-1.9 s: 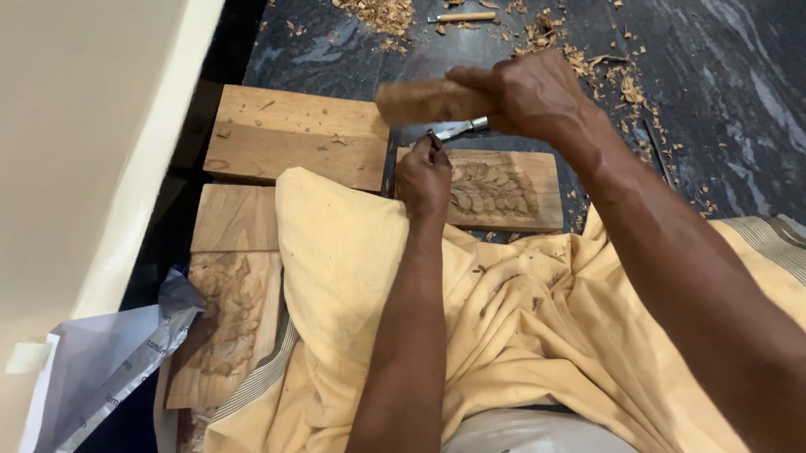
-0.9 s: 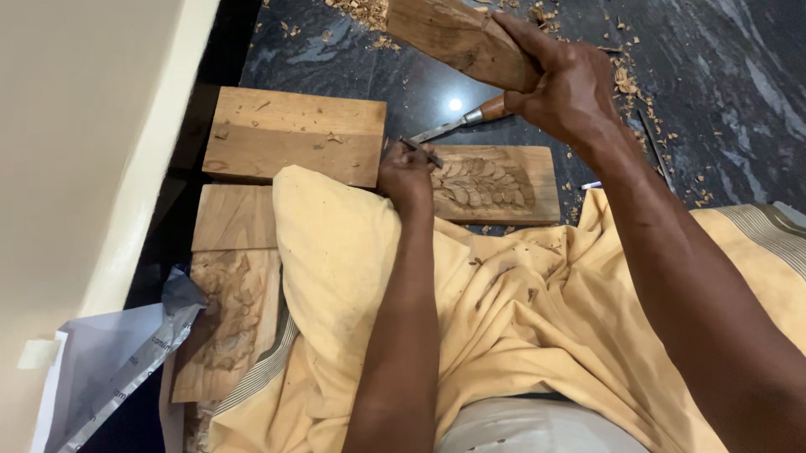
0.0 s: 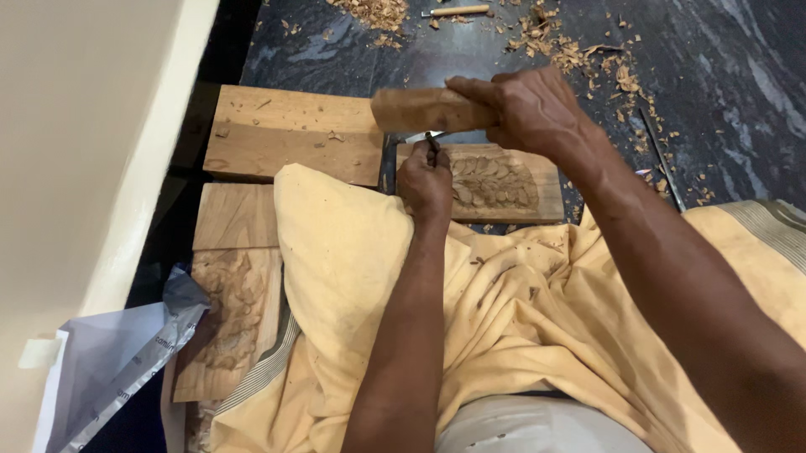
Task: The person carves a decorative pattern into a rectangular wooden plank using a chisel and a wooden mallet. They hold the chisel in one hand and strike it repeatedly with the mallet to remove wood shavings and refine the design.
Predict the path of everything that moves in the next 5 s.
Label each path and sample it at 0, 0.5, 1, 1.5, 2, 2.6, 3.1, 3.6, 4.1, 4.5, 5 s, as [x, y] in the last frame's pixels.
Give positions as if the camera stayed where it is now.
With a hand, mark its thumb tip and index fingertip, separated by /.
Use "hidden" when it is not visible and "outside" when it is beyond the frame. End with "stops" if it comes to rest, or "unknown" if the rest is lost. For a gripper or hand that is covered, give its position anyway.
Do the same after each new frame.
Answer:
wooden block mallet: [447, 108] [434, 65] [438, 86] [507, 60] [599, 97] [545, 149] [617, 119] [596, 125] [521, 171] [597, 133] [609, 129]
small steel carving chisel: [432, 145] [428, 148] [435, 146] [431, 145] [454, 146] [476, 165] [458, 150] [463, 152] [465, 173] [439, 141] [466, 150]
left hand: [442, 151]/[437, 148] [440, 147]/[438, 152] [446, 150]/[444, 150] [440, 143]/[441, 142] [463, 154]/[460, 153] [475, 164]/[475, 152] [465, 155]/[469, 153] [469, 158]/[474, 155] [469, 168]/[474, 156] [447, 145]/[453, 138] [469, 160]/[479, 154]
right hand: [500, 119]/[459, 81] [480, 103]/[456, 32] [486, 117]/[458, 60] [542, 119]/[551, 38] [609, 164]/[663, 100] [554, 203]/[577, 155] [594, 186]/[657, 136] [582, 193]/[648, 139] [549, 209]/[566, 177] [580, 197]/[624, 167] [585, 193]/[641, 161]

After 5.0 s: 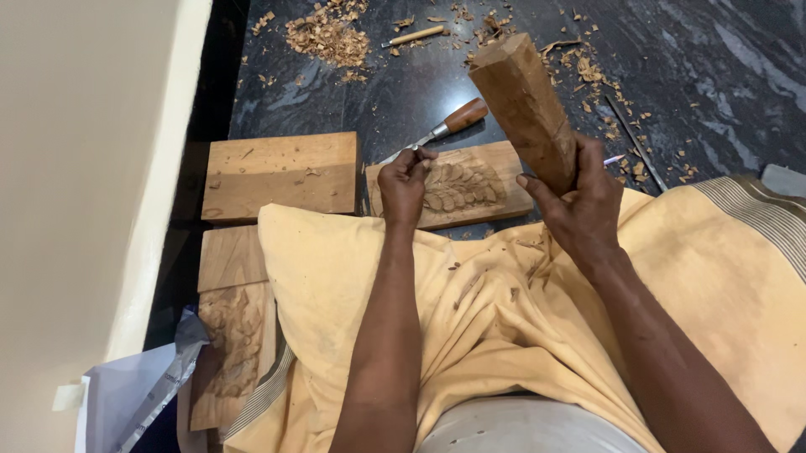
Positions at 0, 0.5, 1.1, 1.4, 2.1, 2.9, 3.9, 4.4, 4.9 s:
wooden block mallet: [528, 113] [519, 121] [487, 148] [546, 135] [526, 121] [581, 126] [543, 164] [499, 115] [544, 79]
small steel carving chisel: [421, 154] [430, 160] [366, 160] [335, 160] [338, 149] [371, 132] [329, 147] [327, 158] [362, 163]
plank with carved leaf pattern: [451, 186] [451, 186] [451, 186] [435, 179] [428, 168] [425, 163] [425, 163] [416, 165] [448, 157]
left hand: [425, 162]/[434, 155] [429, 165]/[435, 152] [396, 153]/[396, 143] [343, 155]/[343, 153] [340, 144]/[342, 143] [372, 126]/[374, 126] [334, 142]/[336, 142] [329, 152]/[332, 152] [363, 167]/[363, 166]
right hand: [520, 178]/[563, 139] [515, 180]/[560, 142] [506, 195]/[525, 172] [520, 183]/[531, 177] [500, 157]/[516, 151] [550, 162]/[560, 167] [518, 197]/[529, 192] [482, 165]/[515, 143] [509, 122]/[537, 104]

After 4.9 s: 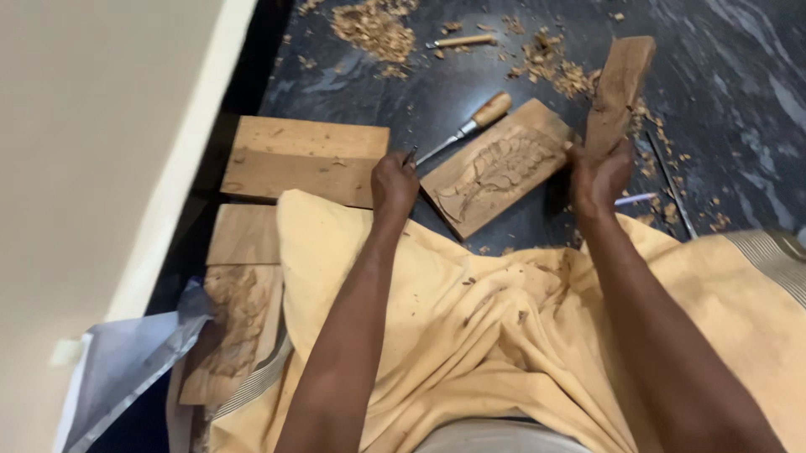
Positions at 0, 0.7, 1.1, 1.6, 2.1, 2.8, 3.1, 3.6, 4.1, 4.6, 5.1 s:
wooden block mallet: [615, 106] [517, 113] [574, 106] [659, 171] [642, 179] [643, 156] [642, 161] [572, 195] [638, 154] [645, 152] [588, 135]
small steel carving chisel: [409, 159] [473, 213] [433, 175] [533, 153] [535, 170] [540, 178] [537, 184] [437, 81] [463, 130] [448, 145] [459, 122]
plank with carved leaf pattern: [500, 167] [479, 168] [473, 164] [473, 164] [473, 164] [473, 164] [473, 164] [476, 165] [532, 176] [539, 179] [498, 189]
flat chisel with wooden handle: [467, 127] [467, 127] [467, 127] [467, 127] [467, 127] [467, 127] [467, 127] [467, 127] [467, 127] [412, 97] [399, 64]
light purple pencil: [632, 199] [632, 199] [632, 199] [632, 199] [632, 199] [632, 199] [632, 199] [632, 199] [673, 183] [721, 131] [721, 131]
left hand: [410, 163]/[410, 162] [472, 221]/[467, 221] [432, 155]/[441, 163] [535, 155]/[540, 153] [535, 176]/[544, 172] [531, 188]/[540, 186] [529, 194]/[537, 192] [435, 90]/[438, 82] [448, 135]/[454, 128] [434, 105]/[434, 112] [444, 121]/[450, 124]
right hand: [569, 143]/[601, 129] [506, 157]/[525, 142] [556, 157]/[571, 148] [622, 214]/[634, 206] [610, 231]/[625, 221] [609, 216]/[657, 165] [626, 196]/[627, 179] [536, 227]/[545, 230] [595, 194]/[632, 196] [604, 191]/[649, 191] [560, 180]/[590, 169]

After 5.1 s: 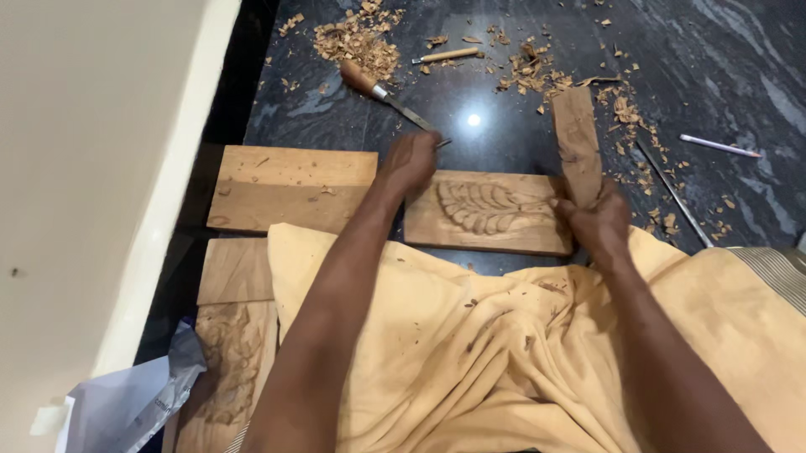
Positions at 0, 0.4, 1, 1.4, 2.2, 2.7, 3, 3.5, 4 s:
wooden block mallet: [578, 151] [557, 151] [648, 187] [613, 178] [620, 117] [539, 123] [567, 75] [535, 119] [600, 66]
small steel carving chisel: [442, 143] [384, 107] [471, 154] [482, 157] [488, 163] stops
plank with carved leaf pattern: [489, 213] [457, 204] [448, 208] stops
left hand: [427, 144]/[434, 145] [395, 109]/[400, 94] [474, 147]/[475, 144] [487, 155]/[490, 147] [494, 164]/[497, 158] stops
right hand: [553, 199]/[583, 185] [523, 186]/[556, 182] [610, 223]/[617, 223] [580, 218]/[592, 215] [585, 184]/[620, 163] [586, 143]/[582, 89] [566, 135]/[593, 75] [576, 150]/[570, 98] [578, 122]/[614, 68]

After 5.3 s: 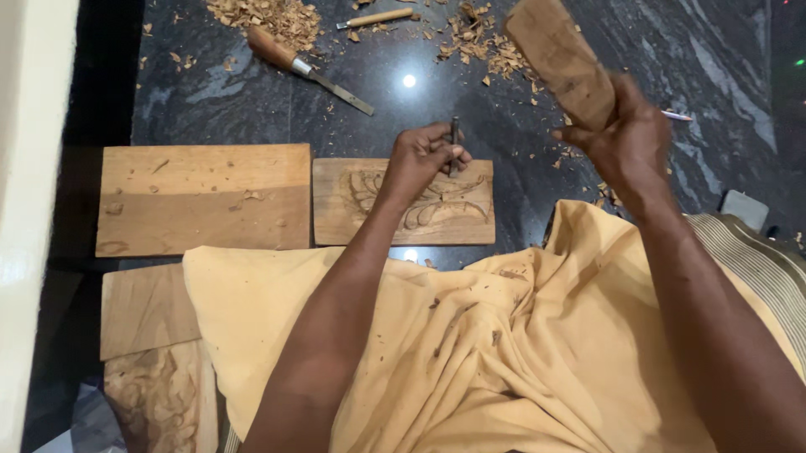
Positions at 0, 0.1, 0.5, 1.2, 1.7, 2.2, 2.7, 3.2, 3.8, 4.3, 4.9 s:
wooden block mallet: [562, 63] [573, 55] [517, 105] [576, 50] [590, 83] [616, 66] [557, 64] [592, 63] [617, 92] [613, 62] [562, 71]
small steel carving chisel: [453, 147] [458, 148] [463, 151] [464, 154] [458, 150] [466, 157] [469, 160] [475, 168] [470, 165] [476, 166] [479, 170]
left hand: [458, 146]/[464, 139] [461, 148]/[467, 141] [467, 153]/[473, 146] [469, 158]/[474, 149] [462, 150]/[467, 140] [470, 156]/[474, 153] [472, 163]/[477, 159] [476, 173]/[482, 161] [478, 163]/[480, 157] [482, 168]/[486, 157] [483, 174]/[489, 158]
right hand: [558, 135]/[590, 81] [563, 127]/[597, 74] [554, 138]/[560, 80] [543, 125]/[566, 78] [594, 126]/[607, 107] [580, 139]/[626, 99] [549, 127]/[581, 87] [553, 135]/[588, 103] [586, 164]/[631, 136] [582, 113]/[613, 90] [555, 133]/[589, 93]

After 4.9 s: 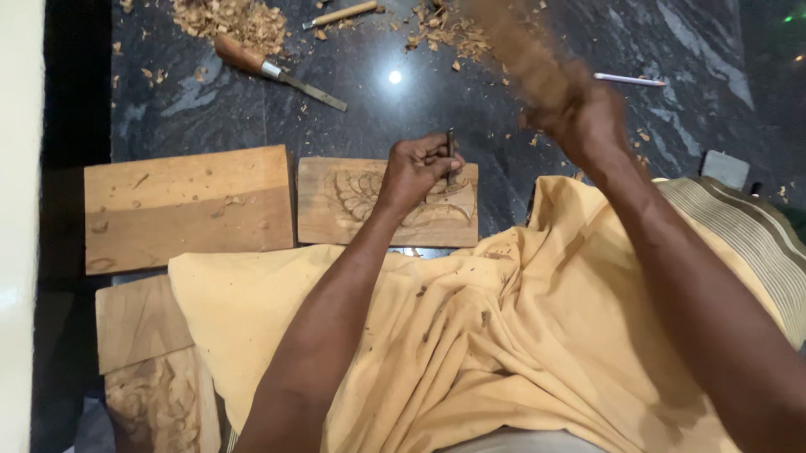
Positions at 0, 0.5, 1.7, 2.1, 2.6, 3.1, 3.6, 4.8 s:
wooden block mallet: [521, 53] [562, 77] [490, 51] [568, 34] [509, 58] [626, 65] [589, 45] [506, 134]
small steel carving chisel: [451, 159] [429, 132] [446, 155] [452, 159] [453, 161] [444, 154] [446, 155] [438, 149]
left hand: [455, 163]/[460, 146] [435, 135]/[435, 127] [454, 160]/[457, 147] [457, 161]/[460, 154] [463, 170]/[464, 161] [453, 154]/[450, 151] [458, 158]/[456, 154] [448, 151]/[445, 145]
right hand: [521, 116]/[550, 72] [579, 114]/[591, 107] [521, 93]/[540, 64] [522, 86]/[548, 60] [526, 121]/[548, 87] [575, 131]/[614, 102] [534, 100]/[568, 54] [470, 187]/[488, 181]

